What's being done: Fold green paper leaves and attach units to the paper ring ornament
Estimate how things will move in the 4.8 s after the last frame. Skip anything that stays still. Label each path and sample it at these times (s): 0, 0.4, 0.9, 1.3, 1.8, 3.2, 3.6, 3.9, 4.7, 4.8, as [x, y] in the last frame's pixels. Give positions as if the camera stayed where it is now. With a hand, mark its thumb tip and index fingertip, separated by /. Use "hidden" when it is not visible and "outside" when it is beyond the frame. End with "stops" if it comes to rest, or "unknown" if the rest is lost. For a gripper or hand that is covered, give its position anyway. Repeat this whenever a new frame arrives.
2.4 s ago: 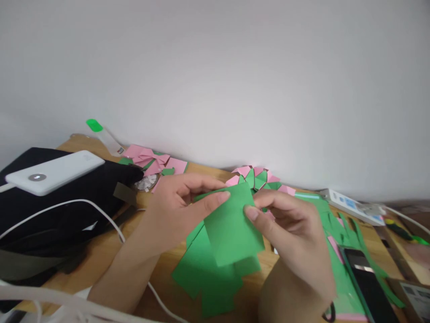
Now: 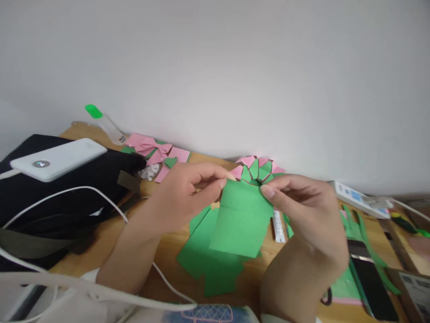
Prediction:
green paper sheet: [242, 219] [238, 218] [249, 171] [245, 181] [249, 185] [251, 197] [250, 197] stops
left hand: [221, 180]/[233, 187] [245, 191]/[249, 167] [233, 171]/[224, 157] [231, 175]/[240, 175] [242, 188]/[255, 191] [246, 186]/[249, 204] [244, 187]/[248, 205] stops
right hand: [261, 186]/[265, 195] [257, 183]/[259, 188] [272, 173]/[275, 174] [412, 240]/[289, 190] [250, 189]/[256, 177] [257, 190]/[256, 187] [253, 191]/[255, 185] [251, 188]/[252, 186] [249, 187]/[253, 190] [249, 188]/[253, 193]

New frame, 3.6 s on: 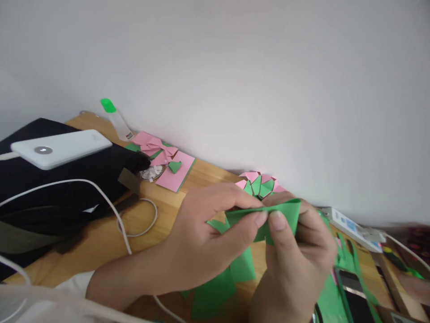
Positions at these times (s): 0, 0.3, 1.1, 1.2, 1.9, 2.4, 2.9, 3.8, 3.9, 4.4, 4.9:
green paper sheet: [266, 221] [265, 220] [263, 221] [263, 220] [262, 220] [265, 228] [263, 232] [257, 235] [257, 236] [259, 237] [252, 223]
left hand: [264, 211]/[266, 229] [264, 210]/[266, 229] [261, 209]/[265, 226] [261, 209]/[265, 227] [261, 207]/[268, 222] [260, 211]/[265, 226] [258, 213]/[263, 229] [266, 215]/[266, 230] [264, 215]/[265, 229] [264, 216]/[264, 232] [254, 204]/[254, 218]
right hand: [267, 213]/[270, 208] [267, 211]/[268, 209] [264, 210]/[268, 213] [264, 210]/[268, 216] [262, 210]/[268, 217] [278, 212]/[282, 206] [281, 211]/[288, 214] [274, 213]/[280, 218] [272, 214]/[277, 219] [279, 213]/[283, 219] [268, 212]/[275, 212]

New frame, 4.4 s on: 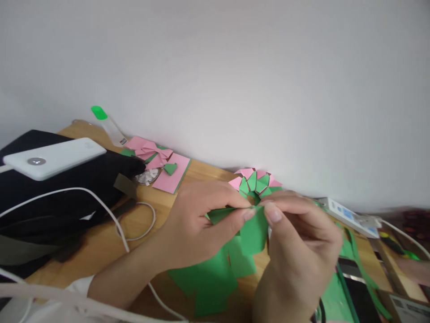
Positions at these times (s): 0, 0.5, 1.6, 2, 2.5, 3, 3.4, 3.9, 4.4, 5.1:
green paper sheet: [247, 228] [241, 216] [202, 181] [233, 224] [226, 222] [236, 192] [248, 192] [232, 197] [251, 184] [242, 199]
left hand: [251, 208]/[252, 223] [242, 197]/[242, 210] [201, 161]/[204, 168] [243, 195]/[243, 210] [230, 179]/[231, 185] [235, 188]/[244, 177] [225, 176]/[228, 169] [225, 197]/[234, 145] [218, 160]/[221, 145] [242, 192]/[231, 153]
right hand: [266, 204]/[268, 209] [257, 204]/[261, 203] [268, 204]/[264, 212] [244, 206]/[240, 213] [253, 204]/[250, 195] [249, 196]/[252, 176] [266, 195]/[271, 176] [254, 205]/[251, 197] [252, 198]/[258, 208] [248, 199]/[251, 213]

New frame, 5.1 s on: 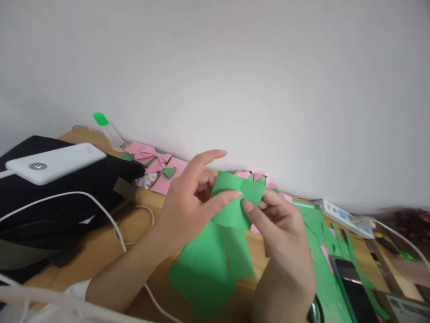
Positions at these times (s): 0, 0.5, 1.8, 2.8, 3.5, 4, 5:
green paper sheet: [237, 199] [250, 191] [264, 209] [253, 214] [256, 214] stops
left hand: [237, 192]/[227, 157] [242, 214]/[250, 196] [239, 200]/[243, 206] [247, 208]/[253, 199] [243, 216]/[257, 203] [241, 206]/[252, 201] [246, 212]/[255, 204]
right hand: [243, 200]/[246, 212] [259, 192]/[260, 184] [256, 208]/[262, 210] [253, 214]/[257, 219] [254, 217]/[259, 219] [253, 217]/[253, 224] [260, 217]/[254, 227]

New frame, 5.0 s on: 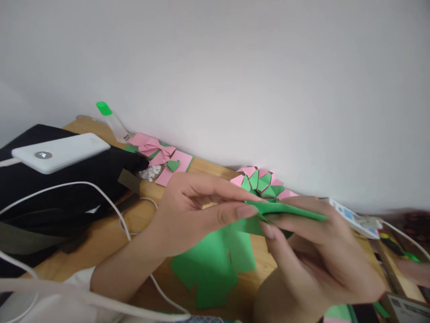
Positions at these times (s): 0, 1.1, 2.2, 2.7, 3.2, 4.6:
green paper sheet: [272, 214] [271, 215] [263, 210] [260, 217] [257, 216] [250, 215]
left hand: [259, 210]/[271, 202] [259, 216]/[265, 207] [260, 211]/[267, 200] [257, 203]/[260, 201] [255, 198]/[251, 203] [256, 201]/[250, 207]
right hand: [273, 215]/[267, 225] [272, 216]/[267, 224] [260, 215]/[266, 220] [271, 206]/[276, 201] [269, 205]/[270, 204] [263, 207]/[264, 207]

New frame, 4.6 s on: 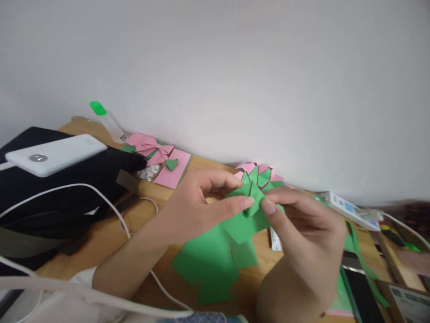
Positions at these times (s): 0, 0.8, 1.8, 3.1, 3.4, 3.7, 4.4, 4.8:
green paper sheet: [249, 212] [244, 222] [246, 228] [252, 216] [264, 214] [270, 192] [282, 186] [279, 185]
left hand: [255, 198]/[249, 204] [249, 207]/[242, 218] [251, 210]/[241, 227] [248, 185]/[248, 181] [239, 185]/[233, 171] [235, 186]/[243, 188] [253, 210]/[263, 197] [250, 203]/[256, 195]
right hand: [262, 204]/[263, 204] [255, 203]/[256, 204] [255, 202]/[257, 214] [264, 204]/[264, 197] [333, 211]/[311, 172] [264, 238]/[264, 210] [282, 207]/[291, 211] [279, 200]/[304, 199]

